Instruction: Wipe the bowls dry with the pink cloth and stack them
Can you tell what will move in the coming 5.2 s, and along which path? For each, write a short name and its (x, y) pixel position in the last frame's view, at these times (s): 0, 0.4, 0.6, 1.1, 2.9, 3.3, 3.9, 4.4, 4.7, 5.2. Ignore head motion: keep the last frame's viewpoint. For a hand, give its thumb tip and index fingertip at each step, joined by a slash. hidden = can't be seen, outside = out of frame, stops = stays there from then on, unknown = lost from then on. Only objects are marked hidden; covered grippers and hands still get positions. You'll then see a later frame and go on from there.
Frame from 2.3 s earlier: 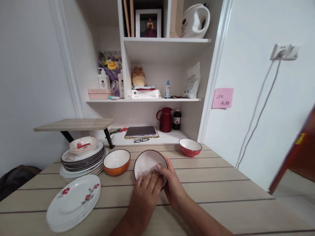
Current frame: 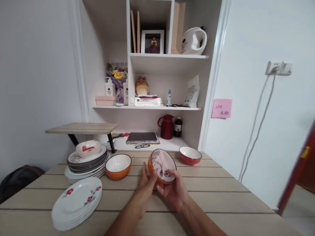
orange bowl with white interior: (162, 167) (154, 172) (152, 177) (154, 183) (150, 181) (144, 179) (148, 179) (146, 178) (149, 181) (152, 178)
pink cloth: (163, 165) (156, 169) (156, 172) (155, 178) (164, 178) (155, 181) (161, 178) (157, 181) (150, 195) (167, 171)
left hand: (152, 173)/(147, 162) (151, 177)/(142, 162) (152, 178)/(146, 164) (152, 184)/(151, 167) (152, 183)/(139, 162) (139, 172)/(143, 167) (143, 177)/(140, 164) (142, 178)/(143, 165) (134, 176)/(150, 183) (154, 185)/(139, 164)
right hand: (165, 171)/(158, 169) (156, 180)/(160, 170) (157, 184)/(164, 162) (155, 191)/(151, 169) (154, 179)/(153, 170) (144, 197)/(145, 170) (151, 185)/(150, 171) (146, 195)/(146, 171) (143, 213)/(144, 197) (158, 171)/(158, 165)

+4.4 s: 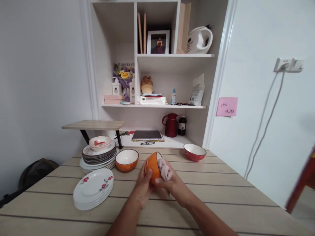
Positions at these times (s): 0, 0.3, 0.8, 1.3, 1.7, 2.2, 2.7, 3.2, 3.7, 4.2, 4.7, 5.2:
orange bowl with white interior: (155, 168) (156, 171) (159, 169) (156, 170) (156, 167) (163, 169) (158, 173) (156, 173) (164, 170) (159, 171) (159, 169) (155, 171)
pink cloth: (165, 170) (159, 183) (174, 162) (160, 178) (168, 173) (177, 163) (171, 169) (162, 187) (177, 165) (162, 182) (172, 169) (167, 172)
left hand: (151, 168)/(151, 158) (143, 167)/(157, 174) (161, 175)/(146, 157) (146, 167)/(158, 170) (152, 169)/(159, 165) (168, 179)/(152, 157) (160, 176)/(153, 156) (145, 170)/(158, 167) (172, 185)/(156, 157) (149, 169)/(158, 164) (160, 175)/(149, 157) (153, 172)/(151, 158)
right hand: (156, 181)/(154, 162) (152, 197)/(153, 184) (165, 162)/(164, 157) (152, 193)/(151, 174) (157, 178)/(158, 172) (169, 163)/(167, 158) (163, 171)/(160, 160) (154, 197)/(159, 190) (169, 164)/(166, 159) (155, 200)/(155, 178) (164, 169)/(163, 166) (159, 179)/(158, 170)

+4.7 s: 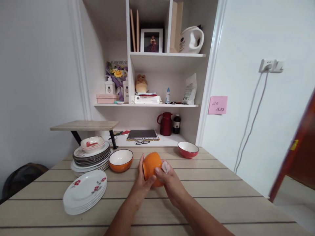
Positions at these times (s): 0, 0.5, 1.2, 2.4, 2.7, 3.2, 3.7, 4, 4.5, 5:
pink cloth: (165, 168) (160, 170) (165, 167) (165, 168) (168, 169) (156, 181) (162, 169) (166, 167) (155, 182) (165, 166)
left hand: (154, 174)/(143, 156) (147, 172)/(145, 157) unknown
right hand: (157, 168)/(157, 165) (152, 178)/(151, 169) (155, 171)/(155, 167) (155, 171)/(160, 171) (160, 164)/(162, 165) (147, 195)/(145, 177) (153, 175)/(152, 169) (158, 168)/(156, 163) (149, 200)/(143, 178) (156, 170)/(156, 166)

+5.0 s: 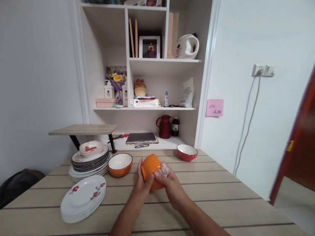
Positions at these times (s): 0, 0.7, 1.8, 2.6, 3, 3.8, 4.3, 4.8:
orange bowl with white interior: (152, 171) (148, 176) (149, 176) (156, 173) (156, 174) (152, 171) (154, 174) (151, 179)
pink cloth: (165, 170) (155, 181) (161, 173) (169, 166) (169, 165) (163, 173) (165, 170) (149, 192)
left hand: (151, 174)/(145, 160) (140, 172)/(144, 161) (149, 179)/(145, 159) (153, 180)/(146, 161) (155, 181)/(146, 159) (149, 172)/(144, 161) (158, 184)/(147, 159) (136, 170)/(154, 175)
right hand: (155, 174)/(155, 170) (148, 197)/(145, 174) (156, 179)/(152, 168) (161, 166)/(162, 167) (165, 164)/(160, 163) (153, 177)/(151, 171) (157, 173)/(154, 167) (146, 207)/(143, 198)

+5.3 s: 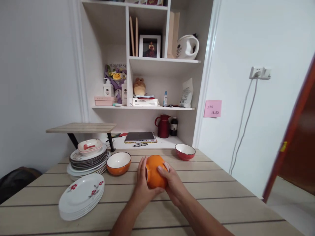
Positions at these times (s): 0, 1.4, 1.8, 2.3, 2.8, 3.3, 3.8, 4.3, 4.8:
orange bowl with white interior: (156, 172) (149, 174) (149, 179) (156, 174) (149, 176) (147, 172) (147, 175) (148, 179) (156, 174)
pink cloth: (167, 167) (158, 174) (145, 182) (148, 183) (150, 185) (158, 176) (154, 176) (147, 191) (147, 190)
left hand: (162, 187)/(146, 159) (147, 173)/(144, 158) (134, 168)/(149, 175) (161, 190)/(146, 160) (135, 172)/(149, 170) (145, 170)/(141, 159) (143, 172)/(141, 158) (135, 167)/(148, 172) (160, 187)/(144, 158)
right hand: (158, 167)/(156, 163) (153, 178)/(148, 169) (141, 208)/(136, 198) (159, 164)/(153, 164) (145, 204)/(139, 181) (149, 180)/(146, 174) (151, 184)/(146, 169) (143, 201)/(138, 195) (163, 162)/(159, 165)

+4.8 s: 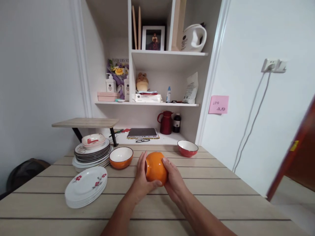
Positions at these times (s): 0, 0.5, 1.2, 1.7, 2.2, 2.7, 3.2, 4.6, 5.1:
orange bowl with white interior: (157, 168) (149, 172) (154, 167) (148, 170) (150, 166) (147, 168) (147, 170) (156, 162) (155, 166)
pink cloth: (147, 183) (147, 182) (145, 182) (144, 183) (161, 167) (154, 172) hidden hidden hidden
left hand: (160, 181)/(146, 153) (134, 166)/(149, 170) (159, 178)/(143, 152) (132, 166)/(146, 169) unknown
right hand: (164, 157)/(160, 160) (145, 196)/(135, 177) (157, 166)/(153, 160) (144, 201)/(135, 176) (153, 170)/(151, 165) (148, 183)/(145, 165) (147, 191)/(142, 182) (155, 169)/(153, 161) (161, 160)/(153, 159)

